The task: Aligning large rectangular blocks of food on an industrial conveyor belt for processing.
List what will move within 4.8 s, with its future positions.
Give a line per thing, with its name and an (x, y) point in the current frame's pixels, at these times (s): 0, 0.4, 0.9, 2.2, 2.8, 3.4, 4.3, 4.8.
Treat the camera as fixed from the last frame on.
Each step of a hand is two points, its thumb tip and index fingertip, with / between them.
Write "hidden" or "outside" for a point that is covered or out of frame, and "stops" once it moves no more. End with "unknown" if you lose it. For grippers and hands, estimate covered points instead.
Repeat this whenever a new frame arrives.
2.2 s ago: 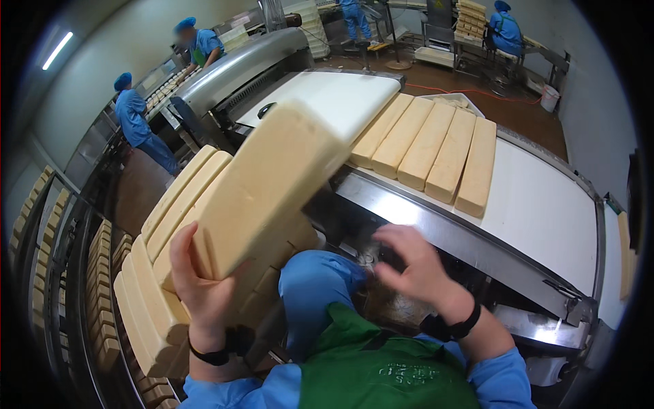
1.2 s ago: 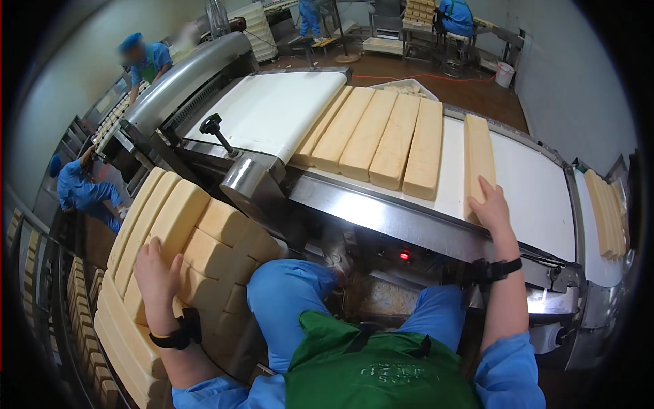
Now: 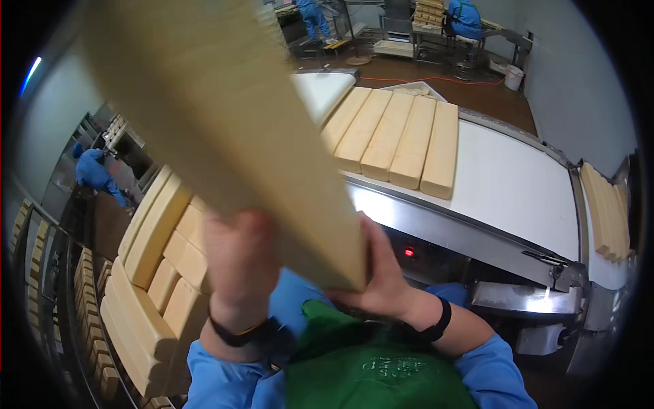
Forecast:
long pale yellow loaf: (235, 148) (503, 126) (465, 153) (432, 147) stops
left hand: (236, 228)/(248, 178) (375, 228)/(377, 207) (356, 200)/(353, 198) (357, 218)/(356, 211) (362, 217)/(359, 213) (370, 217)/(365, 212) (373, 219)/(366, 215) (374, 217)/(370, 208)
right hand: (324, 298)/(351, 214) (497, 196)/(528, 173) (453, 188)/(466, 165) (474, 233)/(481, 222) (479, 234)/(485, 221) (487, 232)/(492, 220) (385, 270)/(385, 268) (395, 260)/(394, 260)

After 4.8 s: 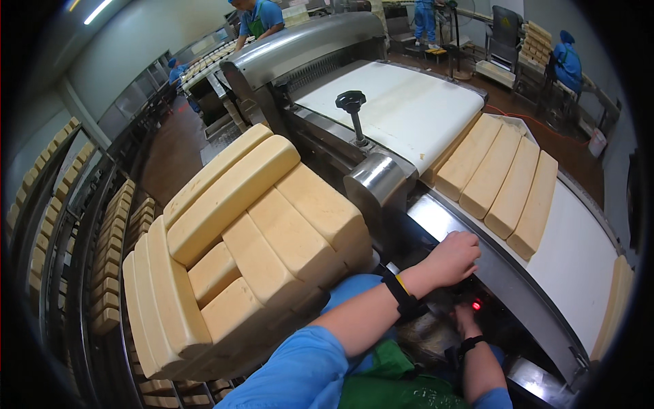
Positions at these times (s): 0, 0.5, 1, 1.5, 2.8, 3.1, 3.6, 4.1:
right hand: (454, 303)/(452, 302) (459, 289)/(457, 286) (457, 287)/(457, 281) (455, 302)/(452, 300) (450, 317)/(447, 320) (448, 317)/(445, 320) (450, 309)/(450, 307) (455, 297)/(455, 295)

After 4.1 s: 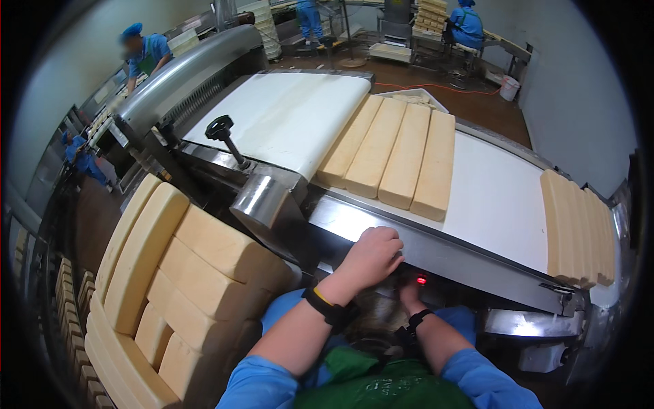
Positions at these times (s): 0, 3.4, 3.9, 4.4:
long pale yellow loaf: (555, 223) (555, 223) (555, 223) (526, 203)

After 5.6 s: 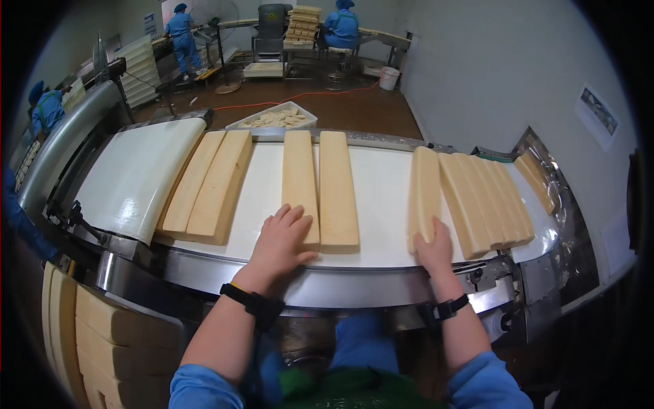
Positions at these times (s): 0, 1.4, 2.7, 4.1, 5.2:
long pale yellow loaf: (299, 184) (278, 188) (181, 189) stops
long pale yellow loaf: (338, 189) (338, 189) (236, 197) (196, 219) (196, 219)
long pale yellow loaf: (424, 196) (349, 190) (349, 190) (266, 184) (234, 194)
long pale yellow loaf: (461, 203) (461, 203) (461, 203) (295, 183) (284, 186)
long pale yellow loaf: (479, 200) (456, 195) (339, 193) (287, 210) (287, 210)
long pale yellow loaf: (506, 200) (506, 200) (506, 200) (506, 200) (380, 194)
long pale yellow loaf: (517, 200) (517, 200) (517, 200) (495, 199) (405, 189)
left hand: (311, 255)/(309, 220) (301, 250)/(295, 218) (260, 242)/(254, 215) (294, 248)/(293, 219) (286, 247)/(289, 216)
right hand: (421, 237)/(434, 221) (474, 221)/(474, 217) (339, 240)/(347, 209) (499, 225)/(506, 223) (407, 233)/(409, 205)

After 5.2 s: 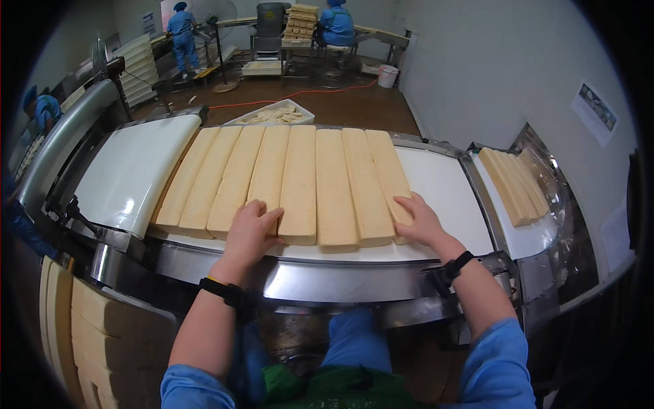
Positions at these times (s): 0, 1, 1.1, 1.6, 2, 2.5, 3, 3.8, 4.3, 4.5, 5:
long pale yellow loaf: (268, 178) (204, 196) stops
long pale yellow loaf: (366, 186) (327, 207) stops
long pale yellow loaf: (391, 181) (360, 206) stops
long pale yellow loaf: (502, 187) (502, 187) (502, 187) (502, 187) (502, 187) (502, 187) (502, 187) (502, 187) (502, 187) (502, 187) (455, 198)
left hand: (276, 241)/(279, 210) (280, 243)/(281, 222) (276, 242)/(276, 222) (264, 261)/(268, 255) (265, 280)/(277, 268) (265, 283)/(277, 277) (271, 286)/(275, 281) (263, 273)/(263, 270) (288, 296)/(285, 292) (311, 314)/(301, 308) (298, 260)/(307, 239)
right hand: (399, 228)/(401, 200) (412, 258)/(418, 250) (414, 258)/(419, 251) (419, 258)/(420, 256) stops

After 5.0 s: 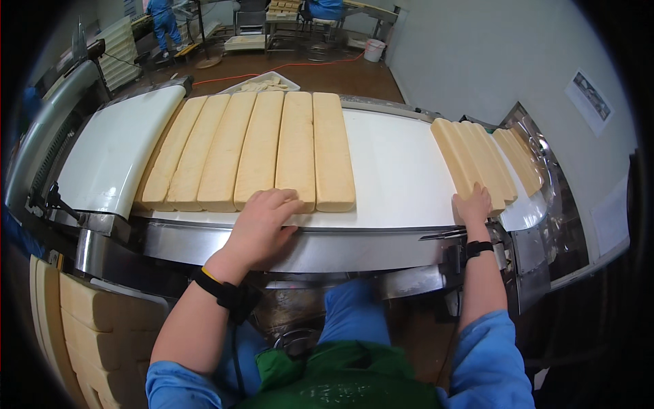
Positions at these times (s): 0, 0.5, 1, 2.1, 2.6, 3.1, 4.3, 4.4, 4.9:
long pale yellow loaf: (456, 164) (432, 161) (326, 142) stops
long pale yellow loaf: (477, 166) (477, 166) (462, 164) (403, 157) (363, 153) (357, 145) stops
long pale yellow loaf: (494, 164) (494, 164) (494, 164) (430, 159) (386, 145) stops
long pale yellow loaf: (517, 163) (517, 163) (517, 163) (517, 163) (517, 163) (517, 163) (413, 156) (396, 151) (396, 152)
long pale yellow loaf: hidden hidden hidden (491, 154) (491, 154) (491, 154) (491, 154) (491, 154) (481, 164)
left hand: (292, 230)/(302, 206) (302, 210)/(305, 184) (306, 208)/(306, 185) (314, 218)/(304, 186) (314, 207)/(300, 190) (303, 210)/(293, 186) (289, 209)/(279, 187) (293, 211)/(288, 185) (294, 211)/(294, 186)
right hand: (458, 197)/(478, 182) (449, 195)/(455, 185) (465, 199)/(479, 193) (438, 200)/(444, 173) (387, 206)/(398, 168) (462, 178)/(471, 169) (419, 196)/(429, 168) (396, 195)/(402, 164) (489, 195)/(503, 190)

